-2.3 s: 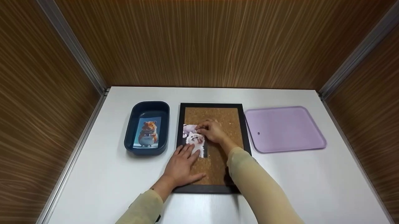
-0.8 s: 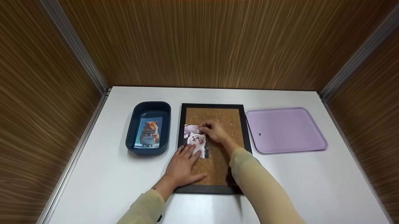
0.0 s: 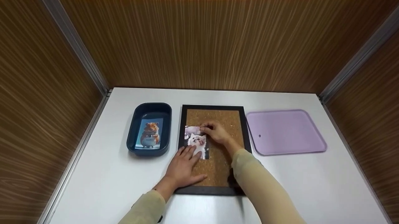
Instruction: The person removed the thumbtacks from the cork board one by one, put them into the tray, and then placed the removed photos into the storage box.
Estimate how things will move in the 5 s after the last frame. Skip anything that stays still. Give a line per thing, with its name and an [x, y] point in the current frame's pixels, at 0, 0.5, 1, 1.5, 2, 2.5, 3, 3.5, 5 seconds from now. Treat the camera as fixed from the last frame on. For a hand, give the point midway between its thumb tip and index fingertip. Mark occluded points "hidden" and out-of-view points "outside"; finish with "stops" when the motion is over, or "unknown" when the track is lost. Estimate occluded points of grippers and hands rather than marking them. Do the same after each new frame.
small metal thumbtack: hidden hidden hidden [205, 127] [209, 125] [215, 124] [217, 124] [220, 124] [248, 121]
right hand: [205, 127] [205, 126] [206, 125] [209, 125] [213, 124] [219, 123] [222, 124] [226, 123] [253, 120]

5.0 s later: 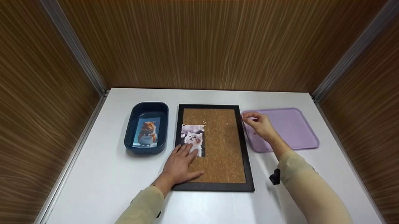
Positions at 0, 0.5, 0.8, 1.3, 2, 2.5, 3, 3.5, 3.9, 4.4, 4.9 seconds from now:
small metal thumbtack: [243, 118] [250, 120] [253, 121] [256, 123] [259, 127] [260, 130] [261, 133] [260, 135] stops
right hand: [247, 118] [253, 118] [256, 120] [259, 122] [263, 125] [264, 128] [264, 131] [265, 133] stops

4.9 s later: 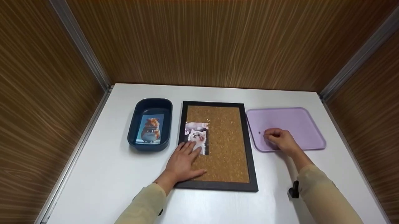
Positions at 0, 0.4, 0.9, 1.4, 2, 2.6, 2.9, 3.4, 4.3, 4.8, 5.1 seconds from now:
right hand: [269, 134] [269, 133] [268, 127] [253, 119] [225, 122] [216, 126] [215, 128] stops

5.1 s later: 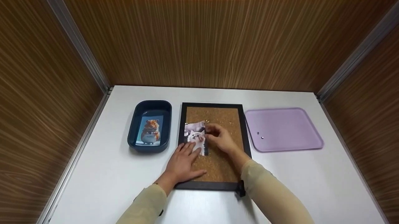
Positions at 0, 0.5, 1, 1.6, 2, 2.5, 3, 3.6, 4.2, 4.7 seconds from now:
white kitten photo: [196, 139] [196, 138] [196, 138] [196, 139] [196, 138] [197, 136] [198, 135] [201, 133] stops

